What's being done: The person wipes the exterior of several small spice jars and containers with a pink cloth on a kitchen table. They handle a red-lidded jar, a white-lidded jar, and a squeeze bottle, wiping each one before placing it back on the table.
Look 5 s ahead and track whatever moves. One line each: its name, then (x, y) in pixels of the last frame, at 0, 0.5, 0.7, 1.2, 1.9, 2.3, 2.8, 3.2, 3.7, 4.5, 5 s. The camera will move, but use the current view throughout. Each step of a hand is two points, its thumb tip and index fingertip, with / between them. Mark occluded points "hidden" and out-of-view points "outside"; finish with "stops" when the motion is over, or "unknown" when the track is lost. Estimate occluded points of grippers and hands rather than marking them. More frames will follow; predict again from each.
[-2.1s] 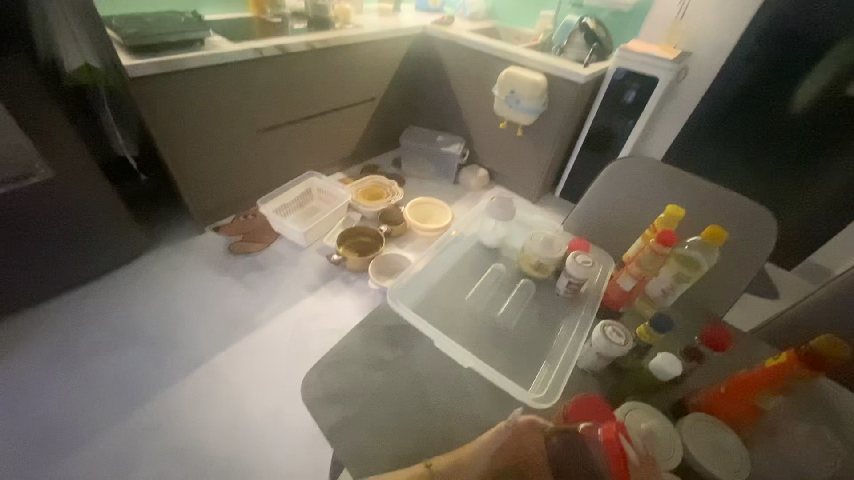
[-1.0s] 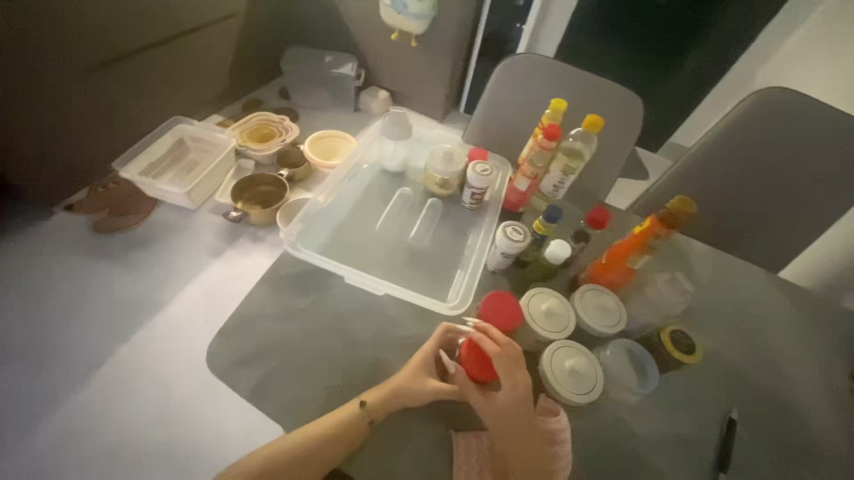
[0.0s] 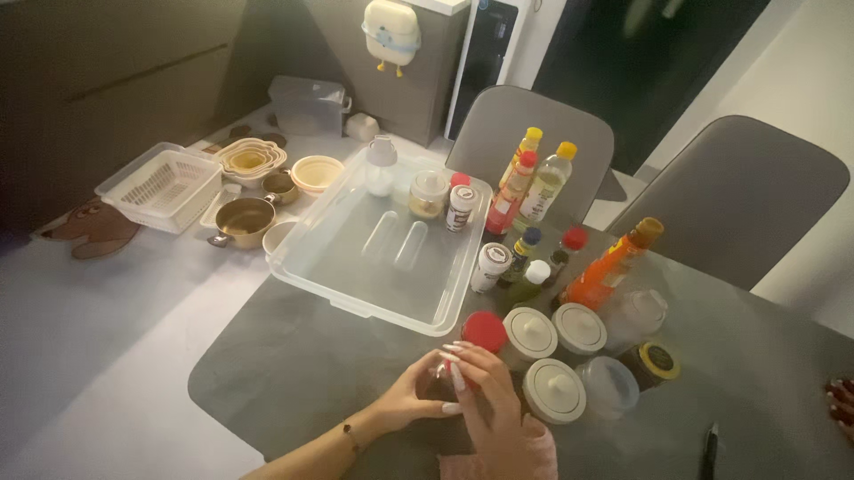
red jar lid: (462, 372) (454, 351) (453, 350) (463, 348) (470, 375) (472, 380) (468, 371) (474, 382) (468, 368) (474, 372) (475, 373)
left hand: (459, 407)/(463, 367) (438, 369)/(454, 346) (432, 363)/(449, 346) (438, 369)/(457, 356) (459, 414)/(454, 378) (453, 423)/(469, 384) (461, 409)/(458, 367) (447, 404)/(466, 386) (460, 407)/(453, 365) (454, 406)/(464, 386) (442, 382)/(458, 386)
right hand: (457, 379)/(450, 359) (414, 419)/(445, 344) (434, 408)/(449, 344) (433, 394)/(460, 341) (453, 376)/(460, 348) (463, 381)/(455, 363) (454, 375)/(459, 346) (478, 382)/(463, 363) (448, 376)/(457, 344) (475, 370)/(454, 347) (476, 376)/(457, 350)

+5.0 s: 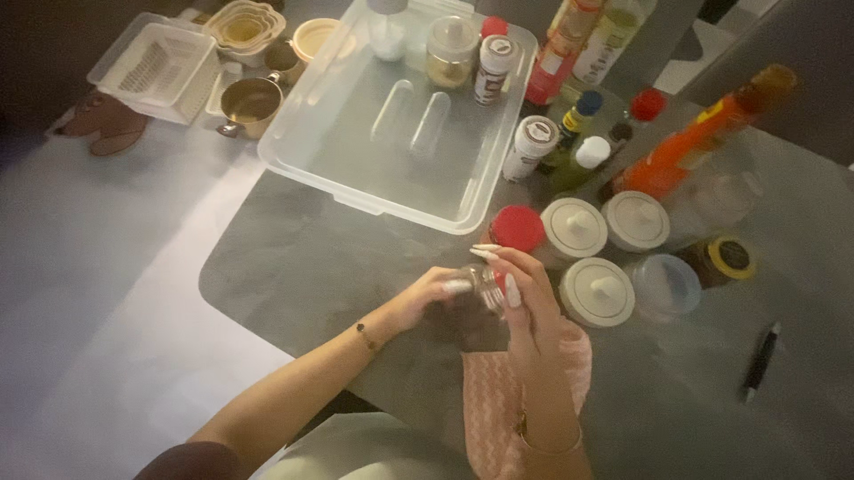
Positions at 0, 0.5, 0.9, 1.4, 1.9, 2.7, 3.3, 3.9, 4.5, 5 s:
small glass jar of dark spice: (472, 291) (495, 288) (484, 294) (485, 299) (490, 295) (479, 302) (455, 298) (473, 285) (473, 288) (466, 273)
red jar lid: (506, 285) (567, 269) (572, 267) (564, 266) (548, 269) (510, 277) (490, 273) (500, 262) (506, 274) (503, 263)
left hand: (467, 284)/(485, 286) (488, 327)/(502, 270) (494, 325)/(490, 259) (503, 334)/(490, 260) (500, 336)/(495, 271) (485, 318)/(495, 281) (447, 272)/(476, 284) (485, 302)/(494, 265) (498, 320)/(499, 265) (498, 306)/(487, 251)
right hand: (508, 289)/(485, 256) (601, 276)/(574, 237) (611, 270)/(585, 238) (604, 271)/(573, 240) (579, 270)/(549, 239) (522, 282)/(493, 268) (506, 294)/(483, 255) (494, 279)/(502, 243) (486, 287)/(503, 245) (476, 287)/(510, 232)

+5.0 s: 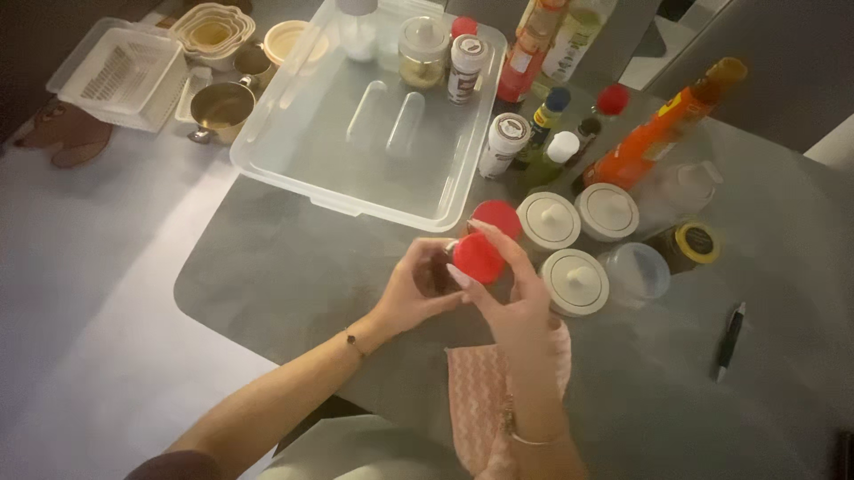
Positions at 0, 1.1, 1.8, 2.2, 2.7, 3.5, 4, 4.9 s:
small glass jar of dark spice: (443, 271) (442, 273) (440, 274) (441, 277) (447, 285) (460, 295) (463, 290) (489, 284)
red jar lid: (478, 259) (475, 263) (472, 260) (475, 265) (477, 271) (489, 278) (494, 279) (504, 271)
left hand: (476, 302)/(463, 249) (475, 302)/(456, 245) (477, 303)/(462, 248) (469, 308)/(462, 254) (476, 317)/(471, 256) (480, 325)/(475, 260) (485, 322)/(478, 260) (472, 311)/(473, 282)
right hand: (453, 284)/(483, 228) (454, 287)/(488, 229) (459, 286)/(493, 231) (452, 290)/(497, 241) (446, 287)/(477, 232) (465, 288)/(484, 247) (471, 291)/(491, 252) (487, 285)/(496, 258)

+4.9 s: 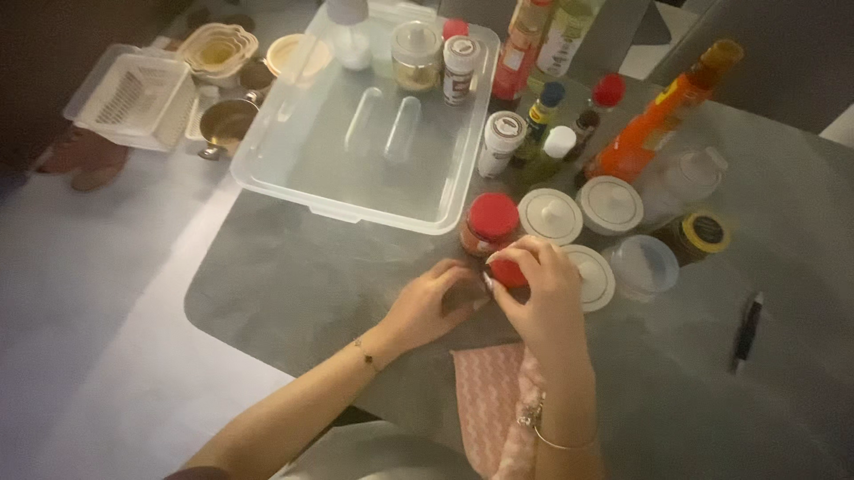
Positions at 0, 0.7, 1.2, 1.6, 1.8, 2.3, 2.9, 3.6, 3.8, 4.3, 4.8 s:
small glass jar of dark spice: (494, 283) (505, 288) (505, 289) (506, 290) (505, 294) (511, 278) stops
white spice jar: (458, 79) (460, 72) (462, 78) (458, 63) (434, 77) (414, 309) (441, 311) (444, 313) (445, 312) (451, 320) (428, 302)
white jar lid with brown logo: (462, 51) (462, 51) (472, 48) (470, 26) (439, 28) (397, 360) (448, 298) (451, 298) (452, 296) (457, 307) (430, 281)
left hand: (477, 311)/(477, 282) (470, 82)/(458, 29) (465, 72)/(459, 37) (460, 60)/(447, 9) (417, 72)/(393, 10) (435, 305)/(427, 242) (490, 343)/(467, 260) (491, 345)/(479, 285) (490, 345)/(481, 291) (472, 337)/(471, 301) (469, 313)/(450, 288)
right hand: (491, 284)/(498, 256) (493, 265)/(499, 253) (493, 263)/(498, 259) (496, 265)/(501, 258) (488, 279)/(494, 259) (453, 303)/(464, 246) (421, 309)/(446, 273) (412, 318)/(440, 278) (414, 318)/(438, 277) (425, 340)/(431, 291) (448, 308)/(463, 262)

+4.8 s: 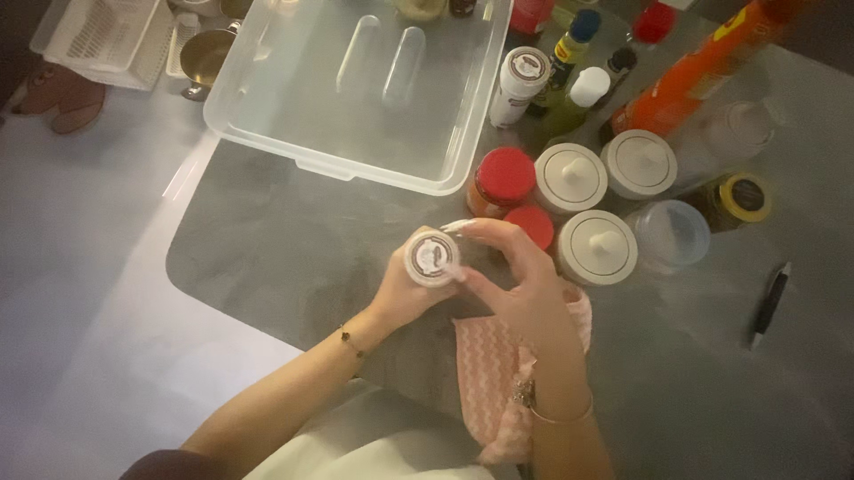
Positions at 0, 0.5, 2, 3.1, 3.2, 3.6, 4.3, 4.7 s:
white spice jar: (428, 269) (441, 278) (444, 265) (449, 271) (444, 268) (443, 270) (448, 271) (450, 279)
white jar lid with brown logo: (431, 256) (446, 266) (430, 254) (458, 260) (453, 256) (451, 256) (442, 261) (447, 270)
left hand: (473, 281)/(452, 253) (483, 294)/(466, 253) (476, 277)/(456, 257) (475, 285)/(466, 252) (475, 285)/(465, 251) (468, 284)/(461, 252) (474, 288)/(467, 248) (478, 295)/(471, 251)
right hand: (450, 279)/(469, 229) (403, 311)/(419, 243) (385, 330)/(404, 261) (425, 335)/(449, 276) (430, 331)/(456, 271) (411, 310)/(461, 242) (415, 301)/(448, 211) (406, 293)/(462, 209)

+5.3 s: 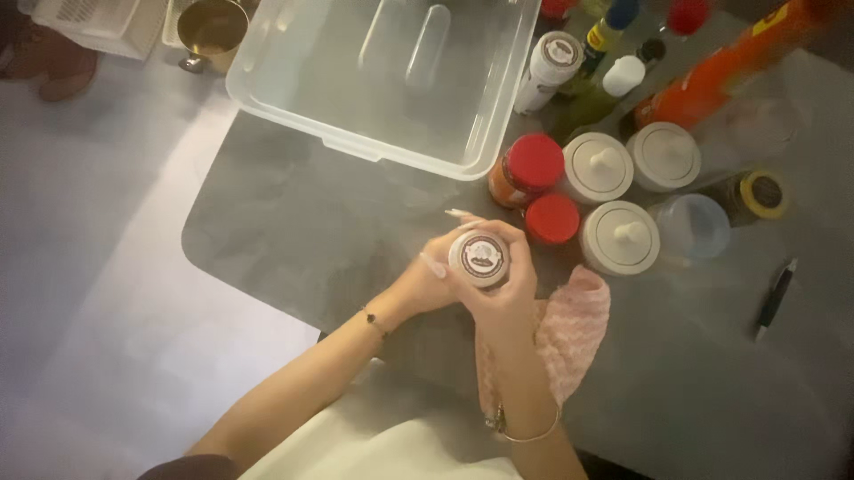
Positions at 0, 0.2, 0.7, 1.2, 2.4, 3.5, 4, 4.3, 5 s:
white jar lid with brown logo: (480, 256) (482, 257) (507, 244) (512, 270) (510, 325) (494, 281) (480, 258) (478, 259) (476, 269)
right hand: (432, 265)/(477, 222) (438, 262)/(482, 221) (493, 236)/(476, 221) (523, 294)/(492, 241) (471, 347)/(497, 286) (443, 280)/(490, 236) (445, 280)/(453, 230) (448, 294)/(440, 255) (449, 291)/(446, 250)

